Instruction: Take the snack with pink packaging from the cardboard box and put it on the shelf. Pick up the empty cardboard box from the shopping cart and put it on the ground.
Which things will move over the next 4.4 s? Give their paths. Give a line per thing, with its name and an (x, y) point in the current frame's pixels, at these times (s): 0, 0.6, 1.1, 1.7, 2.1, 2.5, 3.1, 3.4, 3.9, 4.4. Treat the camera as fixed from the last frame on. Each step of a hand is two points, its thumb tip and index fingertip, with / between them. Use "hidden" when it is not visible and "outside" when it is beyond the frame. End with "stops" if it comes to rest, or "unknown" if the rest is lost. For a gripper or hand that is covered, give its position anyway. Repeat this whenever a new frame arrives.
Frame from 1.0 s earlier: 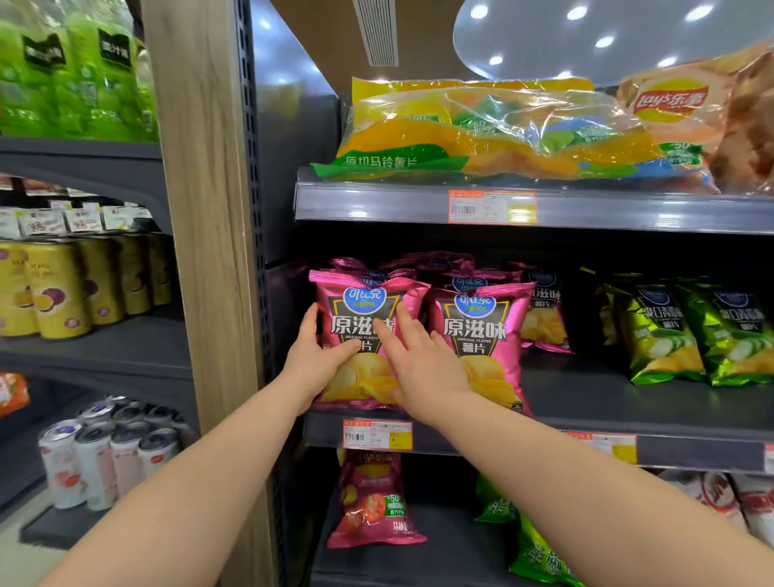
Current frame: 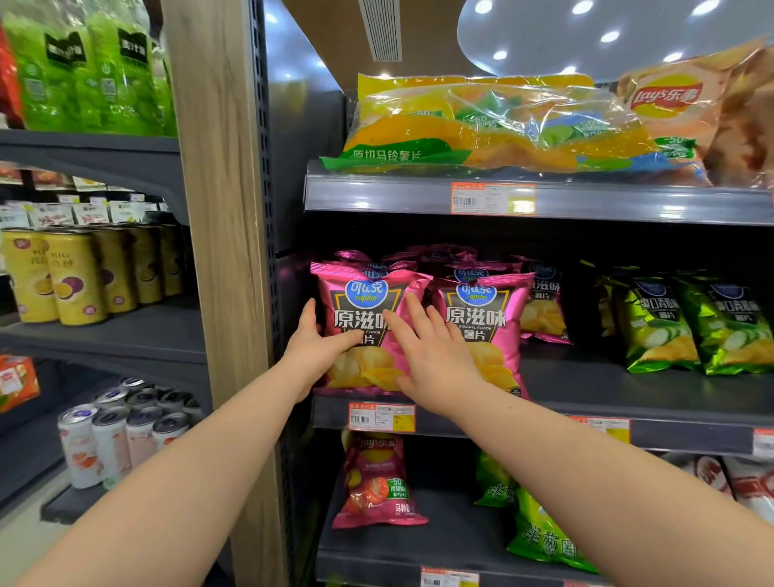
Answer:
left hand: (361, 330)/(312, 296) (363, 327)/(321, 280) (372, 389)/(342, 318) outside outside unknown
right hand: (396, 373)/(384, 305) (404, 363)/(406, 303) (421, 395)/(422, 323) outside/(421, 536) outside outside outside outside outside outside

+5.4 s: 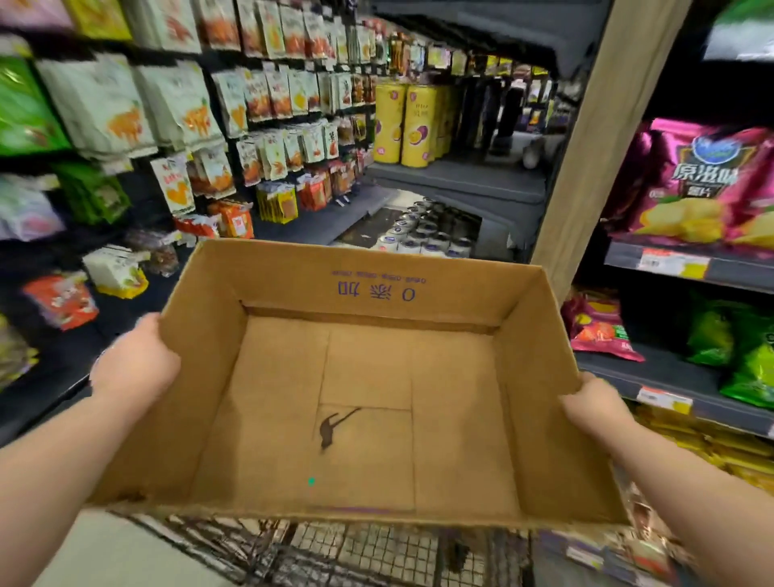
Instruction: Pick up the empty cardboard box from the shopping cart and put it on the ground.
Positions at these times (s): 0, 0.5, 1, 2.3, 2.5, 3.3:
open brown cardboard box: (365, 387) (272, 427) outside hidden hidden outside
left hand: (157, 351)/(157, 318) outside unknown
right hand: (563, 394)/(564, 383) (529, 336)/(521, 324) (207, 391)/(214, 370) outside outside outside

